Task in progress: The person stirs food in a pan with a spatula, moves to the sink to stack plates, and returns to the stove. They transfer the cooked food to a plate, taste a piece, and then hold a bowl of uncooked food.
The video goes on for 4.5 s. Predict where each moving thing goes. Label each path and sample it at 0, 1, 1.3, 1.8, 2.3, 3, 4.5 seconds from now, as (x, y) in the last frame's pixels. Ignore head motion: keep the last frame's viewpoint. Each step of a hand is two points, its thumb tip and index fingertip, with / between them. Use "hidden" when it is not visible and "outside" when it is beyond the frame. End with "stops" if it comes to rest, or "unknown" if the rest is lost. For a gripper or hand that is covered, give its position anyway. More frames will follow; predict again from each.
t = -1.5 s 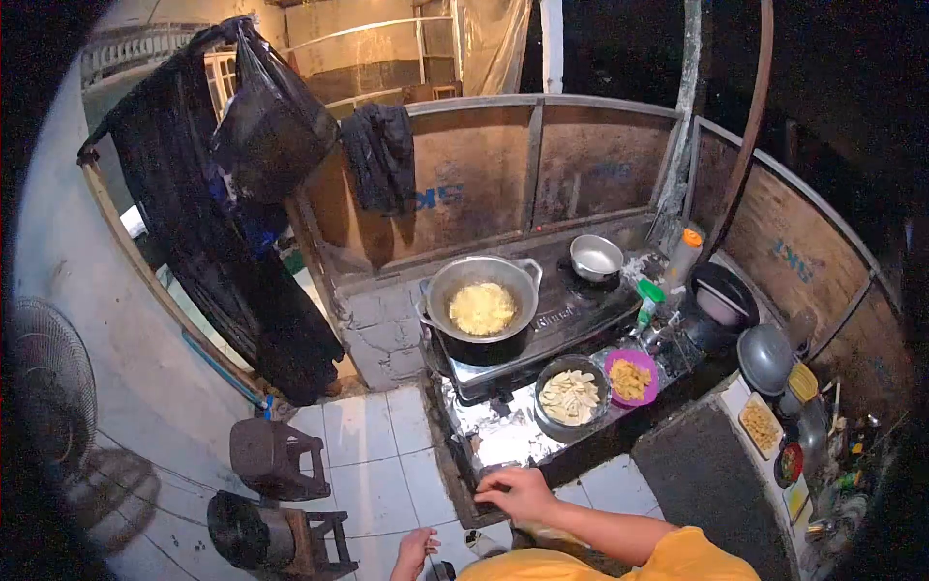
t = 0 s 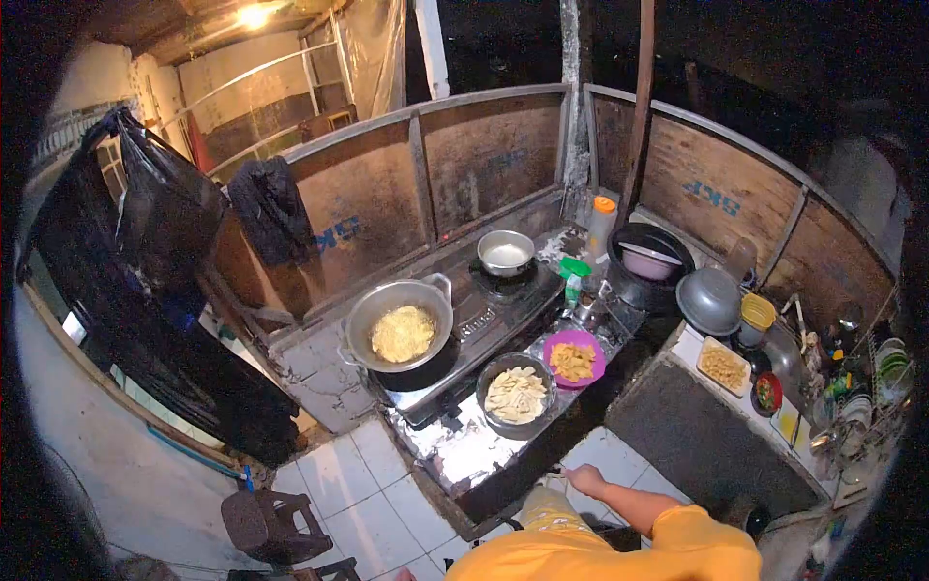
long metal spatula: hidden (612, 303) (591, 269) (426, 288) (431, 324) (420, 312) (430, 310)
left hand: (411, 571)/(410, 564) (502, 452)/(492, 452) (491, 470)/(482, 465) (436, 521)/(426, 512) (428, 566)/(416, 558) (424, 547)/(412, 539) (423, 539)/(412, 530)
right hand: (565, 480)/(571, 485) (614, 319)/(612, 323) (612, 309)/(610, 312) (473, 296)/(474, 293) (448, 318)/(451, 314) (473, 303)/(475, 302) (487, 309)/(486, 305)

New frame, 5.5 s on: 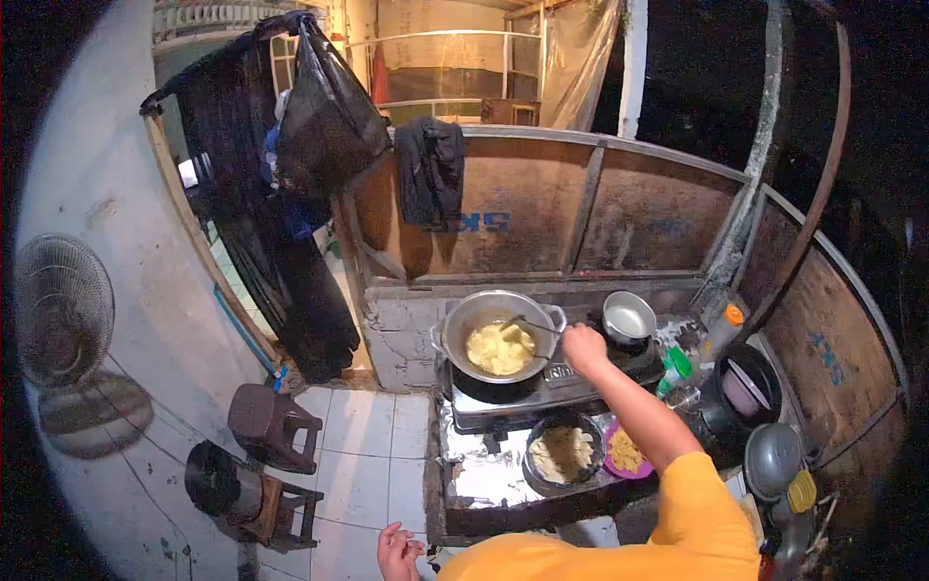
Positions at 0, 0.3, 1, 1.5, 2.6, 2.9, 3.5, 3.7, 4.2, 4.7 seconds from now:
long metal spatula: (533, 324) (535, 337) (532, 359) (538, 356) (542, 337) (533, 339) (555, 346) (569, 353) (684, 410) (675, 412)
left hand: (404, 537)/(399, 524) (405, 531)/(401, 519) (413, 530)/(408, 516) (412, 530)/(408, 517) (414, 532)/(410, 520) (423, 528)/(421, 515) (437, 526)/(433, 516) (446, 520)/(441, 510) (503, 499)/(496, 492) (545, 498)/(536, 492)
right hand: (571, 341)/(572, 340) (573, 346)/(575, 346) (573, 370)/(573, 368) (574, 367)/(575, 364) (572, 362)/(575, 358) (559, 366)/(559, 365) (586, 373)/(585, 370) (594, 384)/(592, 376) (675, 435)/(676, 432) (670, 430)/(667, 429)

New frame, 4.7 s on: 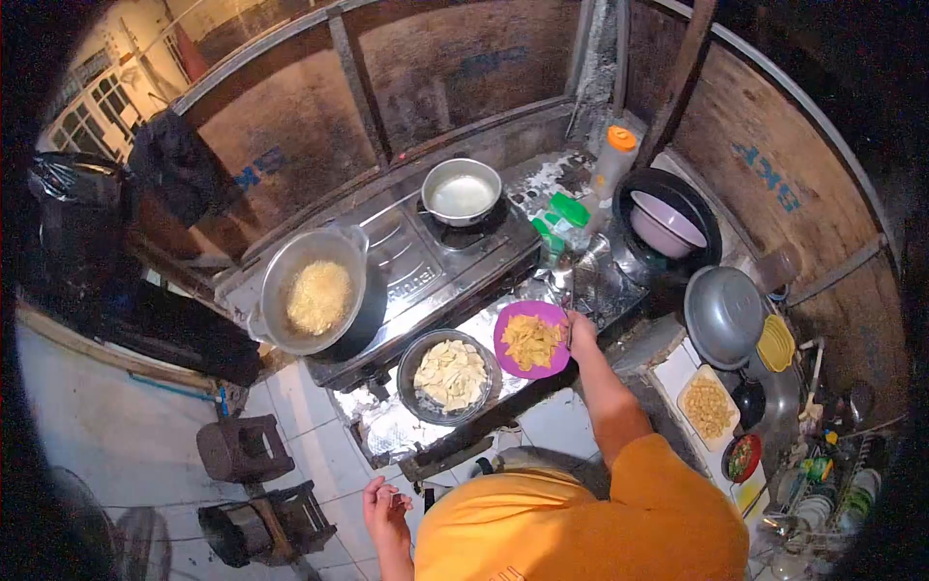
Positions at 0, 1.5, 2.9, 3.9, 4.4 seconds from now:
dark bowl of pale uncooked slices: (449, 376) (425, 408) (413, 437) (418, 421) (420, 434)
left hand: (384, 492)/(380, 482) (299, 536)/(300, 527) (296, 531)/(298, 520) (304, 535)/(304, 525) (313, 534)/(314, 524)
right hand: (569, 312)/(566, 311) (441, 449)/(442, 430) (438, 462)/(436, 452) (441, 452)/(438, 438) (448, 448)/(447, 429)

